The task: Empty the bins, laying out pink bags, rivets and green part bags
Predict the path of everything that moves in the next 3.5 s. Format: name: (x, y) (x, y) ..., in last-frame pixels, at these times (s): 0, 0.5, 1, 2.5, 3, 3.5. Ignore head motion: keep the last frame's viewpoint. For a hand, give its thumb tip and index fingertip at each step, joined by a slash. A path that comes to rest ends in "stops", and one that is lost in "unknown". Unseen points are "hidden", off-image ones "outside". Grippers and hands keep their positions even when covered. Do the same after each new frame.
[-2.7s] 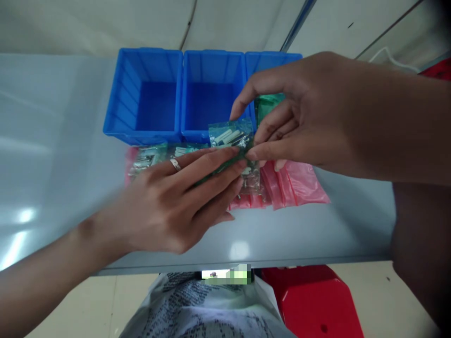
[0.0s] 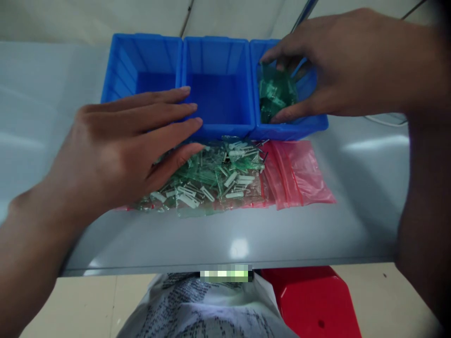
bunch of green part bags: (276, 92) (256, 72) (181, 0) (175, 69) (182, 57) hidden
left hand: (189, 154)/(204, 125) (189, 147)/(208, 117) (197, 117)/(167, 73) unknown

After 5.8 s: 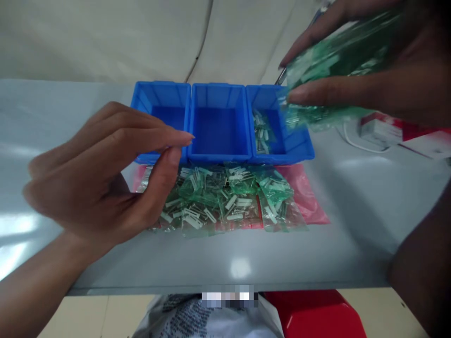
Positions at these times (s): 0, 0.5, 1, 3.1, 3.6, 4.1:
bunch of green part bags: hidden (197, 134) (175, 193) (208, 186) stops
small bunch of green part bags: (261, 131) (261, 131) (261, 131) (266, 130) (278, 103) (196, 142)
left hand: (185, 160)/(195, 142) (199, 155)/(187, 130) (138, 202)/(157, 189) unknown

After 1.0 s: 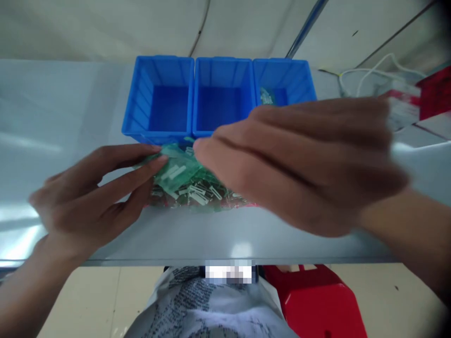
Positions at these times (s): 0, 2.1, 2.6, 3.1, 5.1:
bunch of green part bags: (182, 169) (213, 167) stops
small bunch of green part bags: (267, 96) (273, 111) (287, 79) (203, 111) (245, 173)
right hand: (212, 126)/(202, 158) (267, 133)/(275, 109) (271, 98)/(278, 85) (196, 128)/(192, 119) (254, 190)/(249, 162)

